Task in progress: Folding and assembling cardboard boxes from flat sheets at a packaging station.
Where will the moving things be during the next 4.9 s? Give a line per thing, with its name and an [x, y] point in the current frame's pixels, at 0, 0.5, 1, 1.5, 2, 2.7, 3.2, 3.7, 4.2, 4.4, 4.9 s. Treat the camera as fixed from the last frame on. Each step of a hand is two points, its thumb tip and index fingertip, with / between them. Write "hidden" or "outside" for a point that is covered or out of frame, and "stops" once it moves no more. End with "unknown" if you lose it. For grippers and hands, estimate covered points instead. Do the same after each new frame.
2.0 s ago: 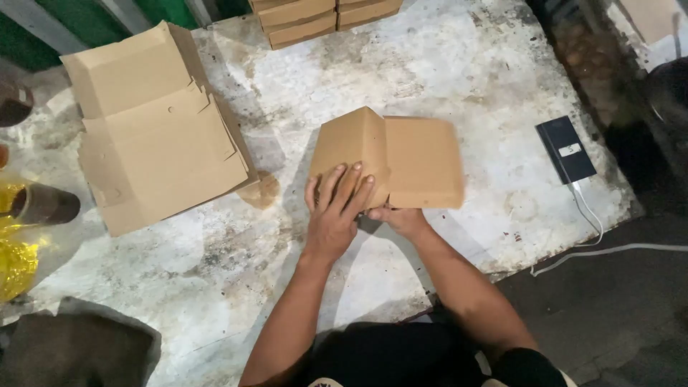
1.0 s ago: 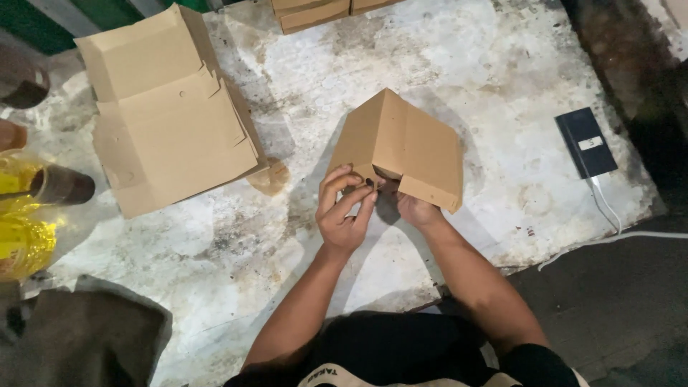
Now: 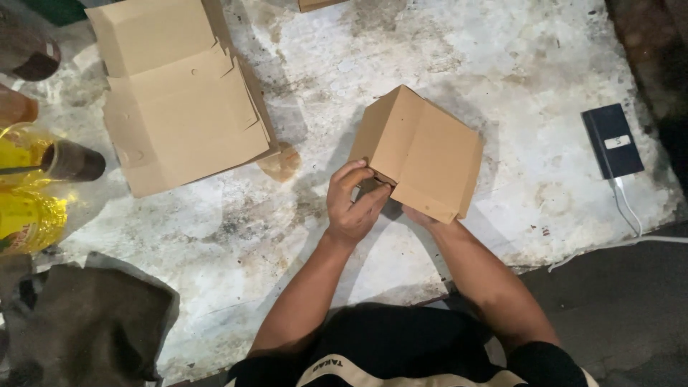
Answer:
brown cardboard box: [414, 153] [399, 167] [407, 176] [409, 169] [378, 160] [363, 155] [363, 156] [365, 156] [362, 160] [362, 160] [395, 171]
left hand: [388, 183]/[387, 185] [342, 160]/[340, 145] [358, 166]/[356, 136] [354, 161]/[338, 141] [401, 197]/[390, 182] [391, 187]/[393, 190] [393, 189]/[392, 196] [393, 189]/[394, 200] [394, 192]/[403, 195] [399, 193]/[409, 192] [375, 187]/[372, 171]
right hand: [425, 170]/[428, 155] [447, 155]/[460, 142] [462, 156]/[440, 133] [457, 154]/[451, 173] [414, 176]/[428, 174] [404, 192]/[407, 186] [403, 195]/[406, 190] [399, 196]/[405, 191] [393, 200]/[407, 193] [394, 198]/[412, 190] [437, 170]/[448, 177]

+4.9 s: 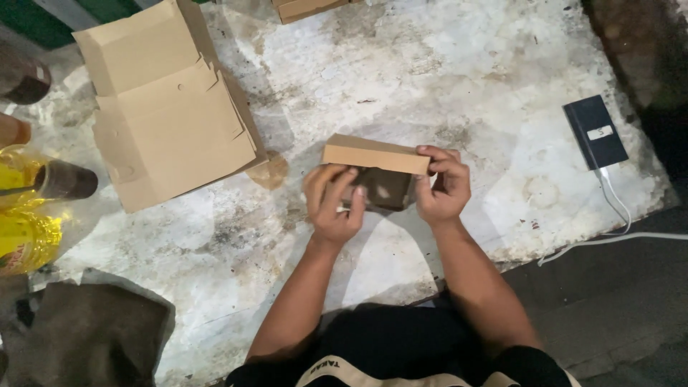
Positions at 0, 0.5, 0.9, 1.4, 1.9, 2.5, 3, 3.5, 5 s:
brown cardboard box: [377, 170] [400, 186] [374, 166] [414, 166] [419, 167] [419, 167] [419, 165] [415, 167] [416, 155]
left hand: [359, 187]/[354, 172] [351, 178]/[347, 162] [313, 168]/[298, 153] [369, 190]/[377, 189] [375, 192]/[373, 188] [377, 192]/[376, 189] [382, 193]/[382, 191] [374, 189]/[376, 179] [372, 195]/[373, 175]
right hand: [418, 167]/[430, 173] [446, 148]/[462, 152] [370, 207]/[378, 195] [379, 197]/[389, 187] [393, 191]/[397, 192] [391, 192]/[393, 190] [395, 191]/[391, 187] [413, 198]/[404, 183] [441, 178]/[470, 124]

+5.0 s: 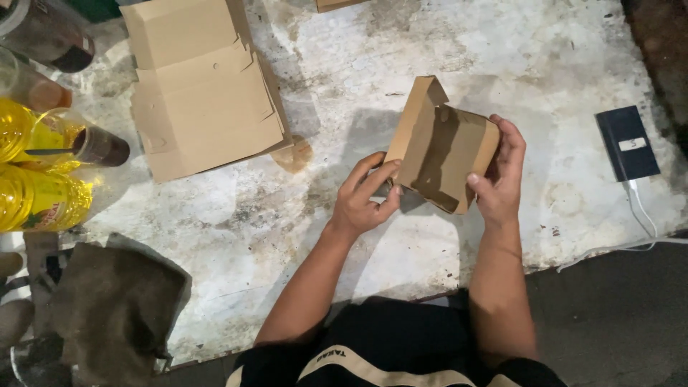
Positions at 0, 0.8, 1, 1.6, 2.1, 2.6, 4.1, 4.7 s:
brown cardboard box: [443, 148] [442, 154] [436, 155] [436, 148] [427, 146] [420, 151] hidden hidden
left hand: [395, 185]/[399, 164] [406, 191]/[414, 177] [405, 190]/[411, 175] [415, 195]/[417, 175] [415, 188]/[415, 174] [428, 197]/[410, 174] outside [323, 73]/[312, 53]
right hand: [466, 173]/[500, 122] [446, 205]/[492, 140] [427, 220]/[449, 166] [422, 188]/[432, 163] [421, 193]/[435, 134] [433, 199]/[432, 134] [424, 127]/[417, 128] [425, 135]/[419, 128]

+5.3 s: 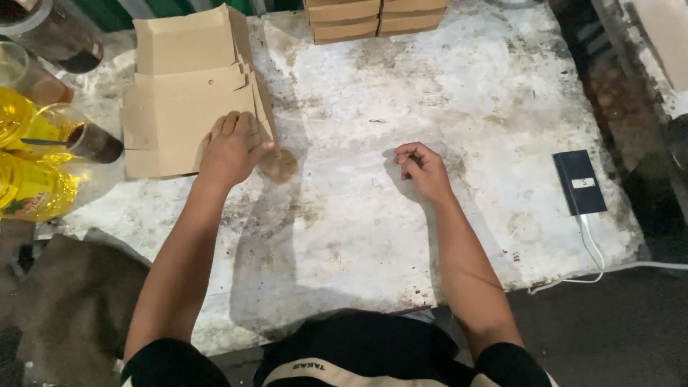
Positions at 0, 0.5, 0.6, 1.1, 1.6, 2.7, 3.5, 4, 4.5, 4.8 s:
brown cardboard box blank with round hole: [191, 99] [194, 106] [193, 103] [293, 98] [366, 134] [365, 121] [352, 120] [348, 126] stops
left hand: [271, 142]/[248, 116] [246, 132]/[243, 137] [245, 131]/[243, 139] [325, 160]/[333, 149] [404, 228]/[395, 195] [378, 194]/[380, 195] [375, 179]/[373, 173] [379, 181]/[377, 170] stops
right hand: [402, 159]/[397, 153] [401, 162]/[398, 156] [402, 163]/[399, 157] [408, 155]/[396, 157] [399, 171]/[401, 162] [402, 175]/[406, 148] [394, 180]/[413, 149] [388, 183]/[404, 149] [386, 184]/[399, 150] [381, 187]/[394, 150]

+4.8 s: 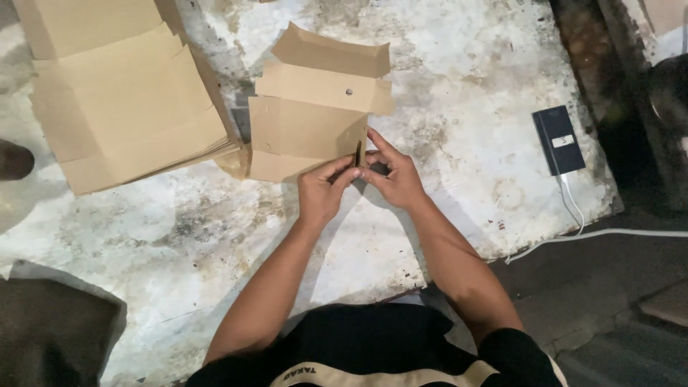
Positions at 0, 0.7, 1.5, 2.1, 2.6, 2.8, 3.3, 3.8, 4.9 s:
brown cardboard box blank with round hole: [317, 111] [315, 109] [383, 114] [352, 74] [353, 87] [359, 83] [359, 82] [354, 84] [368, 115]
left hand: [359, 169]/[351, 154] [352, 167]/[353, 156] [344, 164]/[339, 164] [328, 151]/[336, 162] [352, 161]/[338, 143] [348, 162]/[337, 144] [354, 166]/[344, 152] [350, 163]/[351, 159] [316, 153]/[315, 148]
right hand: [359, 172]/[369, 128] [351, 176]/[359, 169] [437, 139]/[445, 143] [364, 160]/[361, 158] [361, 165]/[364, 160] [361, 167]/[365, 158] [359, 168]/[364, 161] [355, 171]/[352, 160] [386, 150]/[410, 110]

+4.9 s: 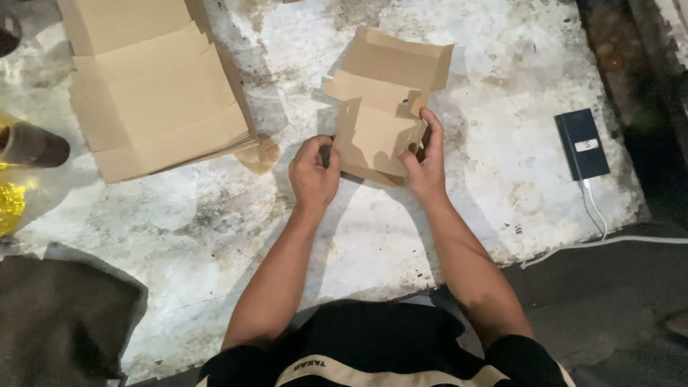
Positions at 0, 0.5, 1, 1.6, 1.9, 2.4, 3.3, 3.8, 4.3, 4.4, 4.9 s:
brown cardboard box blank with round hole: [385, 113] [373, 114] [345, 119] [350, 135] [351, 138] [355, 136] [390, 123] [378, 92] [423, 121] [424, 124] [440, 146]
left hand: [332, 148]/[331, 144] [409, 111]/[397, 82] [382, 135]/[391, 121] [384, 155]/[389, 152] [388, 160]/[393, 157] [388, 156]/[394, 152] [344, 141]/[324, 129] [362, 145]/[337, 123] [402, 160]/[410, 152] [395, 159]/[399, 158] [400, 159]/[398, 154]
right hand: [401, 148]/[428, 109] [399, 151]/[419, 115] [402, 141]/[401, 150] [397, 147]/[401, 160] [397, 147]/[400, 160] [407, 142]/[398, 150] [422, 145]/[425, 136] [403, 153]/[411, 144] [422, 148]/[425, 152] [418, 149]/[418, 163] [418, 153]/[423, 143]

